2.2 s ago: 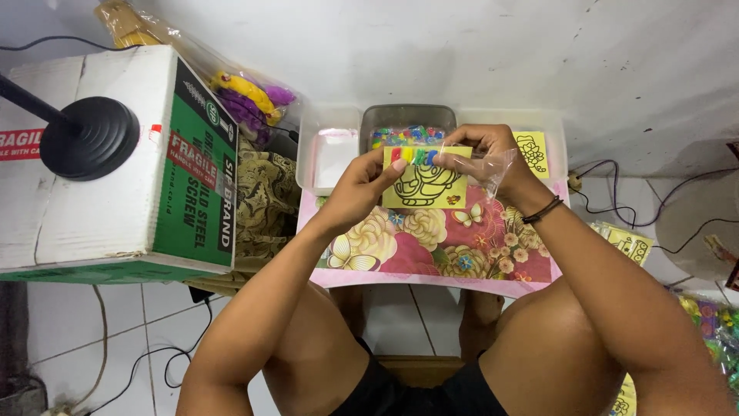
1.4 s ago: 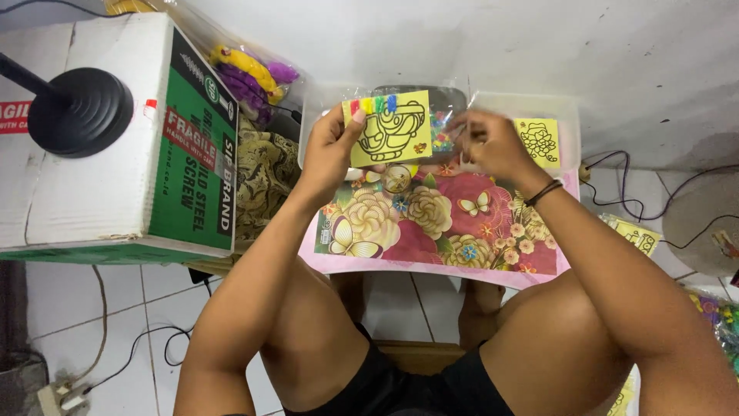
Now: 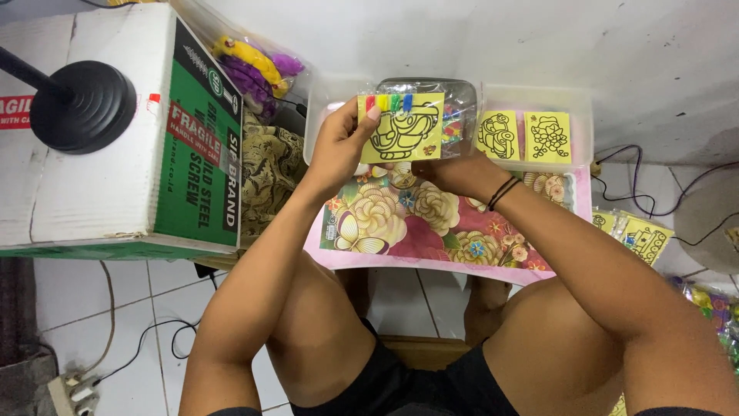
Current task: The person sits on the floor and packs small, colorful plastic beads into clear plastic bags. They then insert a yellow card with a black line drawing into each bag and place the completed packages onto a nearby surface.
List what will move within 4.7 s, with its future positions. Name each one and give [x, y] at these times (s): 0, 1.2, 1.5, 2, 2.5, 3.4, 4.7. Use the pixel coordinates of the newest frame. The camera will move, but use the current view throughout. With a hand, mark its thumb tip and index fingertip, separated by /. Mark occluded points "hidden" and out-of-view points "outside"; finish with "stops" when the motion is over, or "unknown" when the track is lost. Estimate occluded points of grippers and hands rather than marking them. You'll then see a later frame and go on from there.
clear bag with yellow car card and colored beads: [402, 127] [401, 121] [409, 124] [432, 136] [427, 132] [425, 132] [422, 127]
thin wooden stick: hidden [480, 103] [471, 115] [455, 134] hidden hidden hidden
left hand: [373, 112]/[384, 107] [363, 107]/[376, 100] [370, 110]/[385, 105] [416, 138]/[416, 122] [417, 147]/[408, 121] [417, 144]/[405, 118] [416, 139]/[404, 116]
right hand: [423, 172]/[418, 166] [504, 100]/[503, 90] [481, 115]/[482, 102] [466, 139]/[465, 125] [482, 133]/[487, 120] [495, 114]/[465, 128] [519, 102]/[454, 128]

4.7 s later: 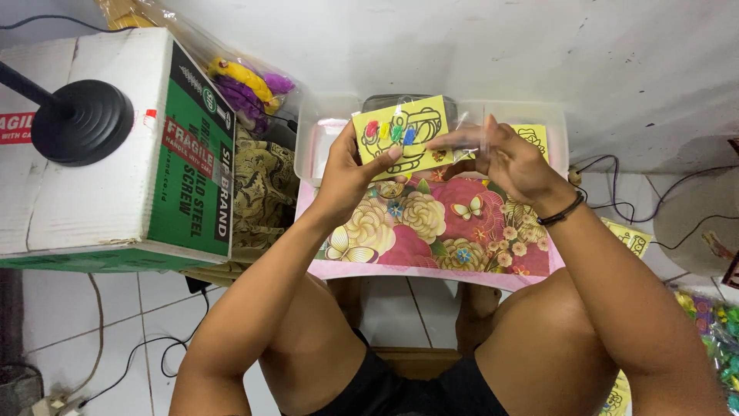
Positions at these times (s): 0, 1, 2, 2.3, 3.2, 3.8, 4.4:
clear bag with yellow car card and colored beads: [404, 138] [411, 148] [395, 133] [399, 133] [400, 134] [413, 150] [405, 130]
right hand: [492, 113]/[435, 139] [473, 121]/[431, 134] [456, 146]/[433, 141] [455, 129]/[439, 148] [461, 126]/[432, 141] [462, 131]/[426, 132] [453, 140]/[486, 82]

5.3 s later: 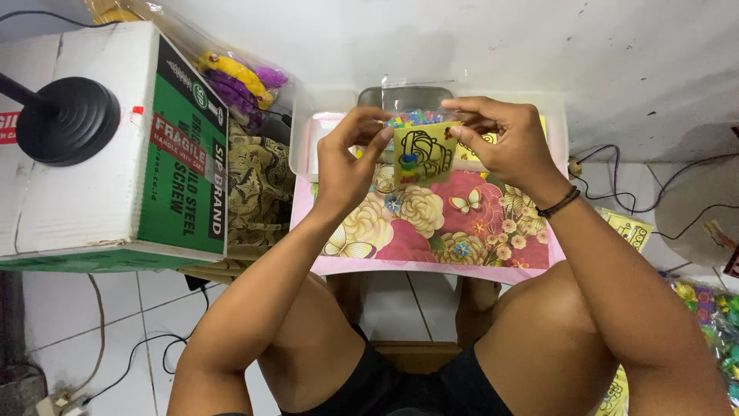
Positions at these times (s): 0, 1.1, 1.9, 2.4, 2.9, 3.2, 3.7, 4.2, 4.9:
clear bag with yellow car card and colored beads: [424, 150] [432, 152] [424, 144] [428, 146] [425, 146] [413, 160] [422, 155] [638, 165] [584, 269]
left hand: [393, 133]/[391, 118] [395, 142]/[389, 121] [389, 152]/[395, 123] [397, 160]/[402, 131] [391, 153]/[391, 125] [386, 145]/[377, 107] [384, 139]/[379, 113] [399, 159]/[397, 124] [407, 163]/[409, 133]
right hand: [456, 127]/[449, 101] [461, 115]/[454, 124] [456, 135]/[460, 79] [458, 130]/[446, 90] [455, 140]/[461, 90] [436, 161]/[443, 120] [453, 161]/[466, 127] [690, 173]/[695, 160] [613, 268]/[617, 266]

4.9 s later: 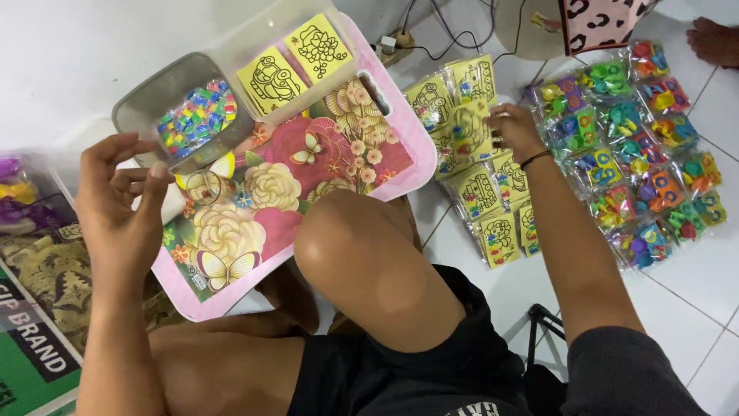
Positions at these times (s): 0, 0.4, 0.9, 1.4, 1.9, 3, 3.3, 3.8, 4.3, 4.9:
clear plastic bag: hidden hidden hidden hidden [114, 177] [72, 177] [163, 169] [176, 191] [185, 159] [191, 159]
left hand: [161, 172]/[131, 141] [159, 174]/[126, 142] [162, 169]/[132, 133] [206, 215]/[208, 197] [216, 232]/[204, 232] [208, 234]/[206, 221] [152, 195]/[172, 176] [172, 166]/[183, 164] [175, 177]/[184, 173] [184, 183]/[189, 181]
right hand: [486, 120]/[489, 115] [467, 134]/[477, 119] [436, 155]/[452, 139] [400, 18]/outside [147, 162]/[134, 158] [97, 156]/[103, 151] [176, 145]/[170, 128] [217, 210]/[217, 194] [217, 156]/[186, 125] [206, 139]/[198, 130]

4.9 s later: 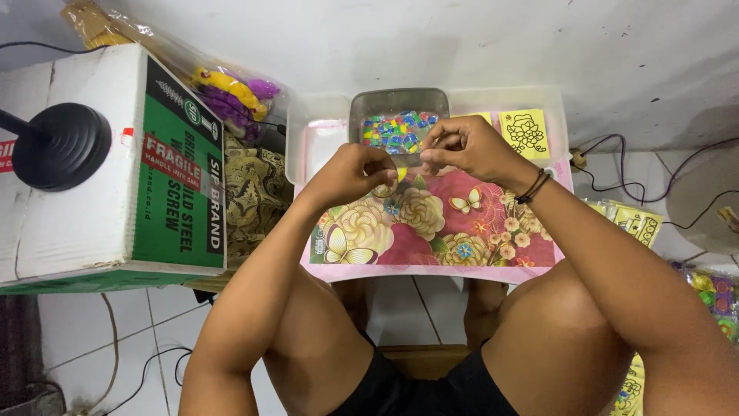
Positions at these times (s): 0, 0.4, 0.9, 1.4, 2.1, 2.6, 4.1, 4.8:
clear plastic bag: [410, 165] [414, 162] [420, 150] [422, 147] [423, 143] [414, 150] [398, 167] [423, 165]
yellow card with car drawing: [480, 120] [480, 120] [480, 120] [480, 120] [472, 136] [467, 129] [453, 143] [430, 161]
left hand: [389, 177]/[390, 177] [392, 173]/[388, 169] [406, 176]/[406, 163] [395, 177]/[395, 160] [387, 175]/[392, 156] [380, 176]/[381, 157] [380, 184]/[382, 171] [393, 180]/[396, 175]
right hand: [426, 157]/[423, 148] [428, 145]/[430, 150] [429, 140]/[425, 159] [497, 78]/[477, 120] [477, 152]/[480, 143] [477, 138]/[486, 115] [460, 120]/[454, 108] [450, 130]/[431, 109]

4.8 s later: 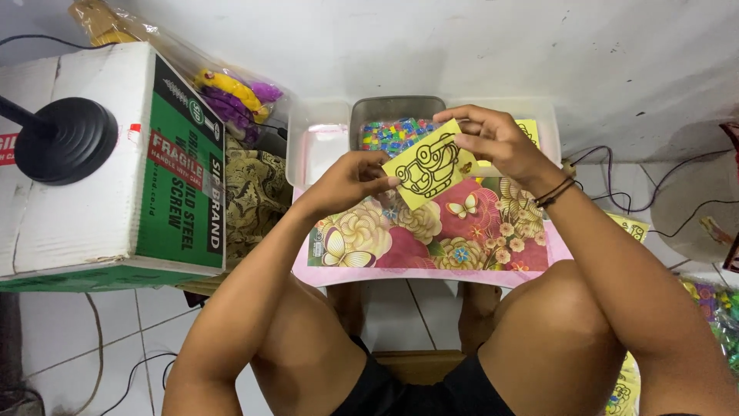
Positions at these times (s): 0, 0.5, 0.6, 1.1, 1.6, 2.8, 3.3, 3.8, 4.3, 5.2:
clear plastic bag: [425, 168] [422, 177] [421, 177] [420, 184] [422, 176] [398, 150] [365, 144] [347, 146] [349, 144] [359, 149]
yellow card with car drawing: [431, 164] [422, 177] [419, 177] [417, 185] [416, 177] [377, 150] [336, 146] [312, 140] [312, 136] [324, 149]
left hand: [394, 182]/[397, 177] [395, 192]/[403, 183] [397, 195]/[403, 184] [393, 196]/[400, 184] [392, 176]/[397, 147] [360, 148]/[365, 133] [326, 146]/[331, 132] [310, 147]/[315, 135] [308, 145]/[315, 135] [320, 149]/[324, 139]
right hand: [452, 134]/[433, 113] [452, 166]/[442, 153] [440, 167]/[434, 153] [451, 160]/[442, 154] [444, 170]/[445, 163] [455, 149]/[446, 135] [438, 141]/[434, 137] [402, 136]/[410, 132] [400, 151]/[398, 131] [432, 126]/[428, 119]

